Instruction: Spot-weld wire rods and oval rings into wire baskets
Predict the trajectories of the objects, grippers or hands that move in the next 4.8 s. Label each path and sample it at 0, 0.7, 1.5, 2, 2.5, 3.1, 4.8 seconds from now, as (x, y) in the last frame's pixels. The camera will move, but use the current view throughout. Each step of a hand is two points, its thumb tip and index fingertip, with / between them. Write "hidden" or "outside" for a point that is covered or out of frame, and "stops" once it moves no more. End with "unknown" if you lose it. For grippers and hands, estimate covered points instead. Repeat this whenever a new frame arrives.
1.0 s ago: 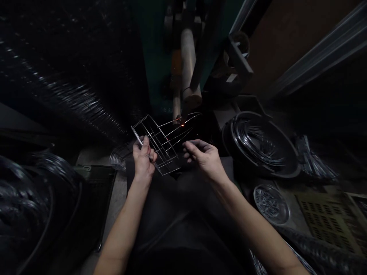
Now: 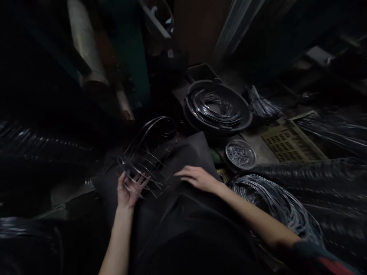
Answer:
round wire basket with handles: (142, 173) (139, 165) (125, 161) (117, 164) (110, 166) (111, 166) (121, 182)
short metal rod: hidden hidden hidden (148, 132) (135, 131) (134, 127) hidden
left hand: (125, 171)/(133, 170) (138, 177)/(124, 163) (124, 172)/(114, 161) (117, 176)/(108, 165) (114, 175)/(106, 165) (108, 172)/(106, 165) (128, 189)/(113, 180)
right hand: (188, 177)/(181, 177) (178, 139)/(170, 144) (240, 157)/(243, 160) (147, 133)/(153, 135) (134, 133)/(141, 132) (133, 129)/(140, 129) unknown

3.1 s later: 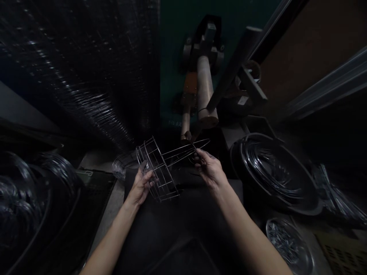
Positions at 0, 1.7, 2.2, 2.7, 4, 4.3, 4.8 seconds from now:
round wire basket with handles: (157, 169) (159, 189) hidden hidden hidden hidden hidden
round wire basket frame: hidden hidden hidden hidden (180, 196) (192, 200) (193, 205)
left hand: (152, 172)/(147, 162) (166, 202)/(150, 182) unknown

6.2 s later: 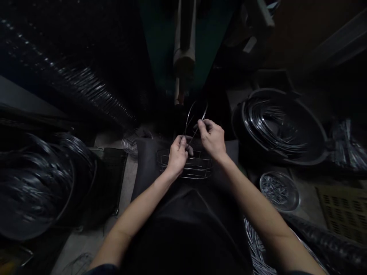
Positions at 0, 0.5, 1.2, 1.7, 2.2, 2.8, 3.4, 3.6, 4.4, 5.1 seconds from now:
round wire basket frame: (186, 164) (188, 163) (189, 137) (186, 127) (185, 122) (185, 122) (177, 122) (176, 122) (175, 121) (187, 169)
pair of U-shaped handle wires: (198, 108) (195, 117) (195, 98) (187, 98) (185, 102) (182, 106) (177, 99) (175, 99) (176, 98) (188, 120)
left hand: (187, 135)/(190, 140) (181, 145)/(180, 140) (180, 144)/(167, 114) (178, 133)/(162, 98) (176, 126)/(158, 91) (176, 125)/(158, 86) (166, 126)/(146, 88) (165, 125)/(145, 87) (164, 124)/(143, 85) (164, 147)/(154, 114)
right hand: (197, 117)/(197, 128) (186, 123)/(188, 130) (185, 93)/(189, 94) (180, 78)/(187, 83) (178, 77)/(187, 80) (183, 73)/(187, 84) (178, 79)/(185, 83) (176, 77)/(183, 82) (175, 83)/(181, 84) (221, 152)/(211, 144)

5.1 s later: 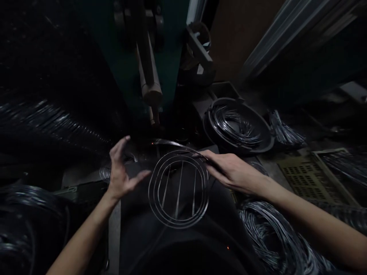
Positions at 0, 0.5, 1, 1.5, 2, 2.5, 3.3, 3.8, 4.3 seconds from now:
round wire basket frame: (179, 189) (168, 182) (170, 175) (176, 173) (170, 151) (165, 139) (161, 139) (156, 140) (155, 140)
pair of U-shaped handle wires: (169, 143) (179, 131) (179, 128) (176, 128) (166, 117) (163, 122) (158, 121) (153, 123) (153, 122)
left hand: (152, 174)/(134, 145) (188, 143)/(191, 146) (170, 147)/(173, 145) (169, 186)/(164, 168) (162, 158)/(144, 139) (158, 145)/(136, 123) (152, 145)/(127, 125) (148, 144)/(122, 123) (146, 145)/(120, 121)
right hand: (204, 167)/(195, 161) (174, 134)/(172, 128) (174, 171)/(173, 171) (170, 152)/(171, 153) (157, 123)/(163, 121) (153, 110)/(161, 109) (154, 104)/(161, 106) (150, 101)/(155, 106) (150, 105)/(154, 108)

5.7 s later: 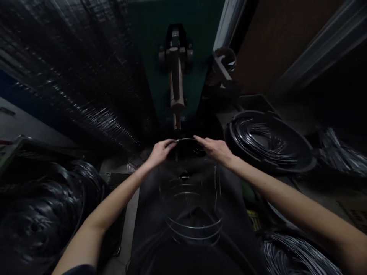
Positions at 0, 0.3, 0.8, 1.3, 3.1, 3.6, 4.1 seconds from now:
round wire basket frame: (192, 212) (190, 213) (193, 221) (193, 215) (201, 185) (185, 168) (174, 157)
pair of U-shaped handle wires: (185, 139) (185, 145) (179, 132) (180, 127) (197, 119) (200, 129) (202, 136)
left hand: (175, 141)/(176, 141) (172, 149)/(176, 142) (169, 136)/(173, 131) (169, 131)/(173, 127) (153, 161)/(160, 165) unknown
right hand: (203, 144)/(194, 135) (202, 151)/(191, 141) (197, 137)/(186, 129) (195, 133)/(186, 126) (225, 130)/(219, 131) (275, 178)/(270, 173) (295, 200)/(295, 198)

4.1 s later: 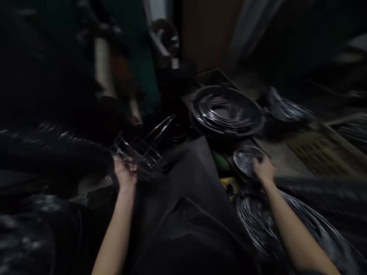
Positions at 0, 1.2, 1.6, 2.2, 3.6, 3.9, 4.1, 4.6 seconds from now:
round wire basket frame: (139, 158) (109, 160) (109, 160) (113, 162) (140, 169) (145, 172) (145, 166) (133, 162)
pair of U-shaped handle wires: (162, 128) (131, 133) (130, 134) (130, 134) (152, 128) (158, 124) (160, 131) (155, 136)
left hand: (112, 153)/(123, 156) (102, 156)/(98, 155) (100, 154)/(97, 152) (99, 153)/(99, 154) (115, 174)/(137, 170) (127, 165)/(136, 164) (135, 167)/(136, 166) (129, 169)/(121, 160)
right hand: (253, 158)/(253, 157) (131, 132)/(138, 133) (133, 132)/(138, 132) (134, 129)/(138, 131) (149, 170)/(150, 173) (180, 176)/(176, 173) (239, 162)/(241, 159) (238, 158)/(241, 158)

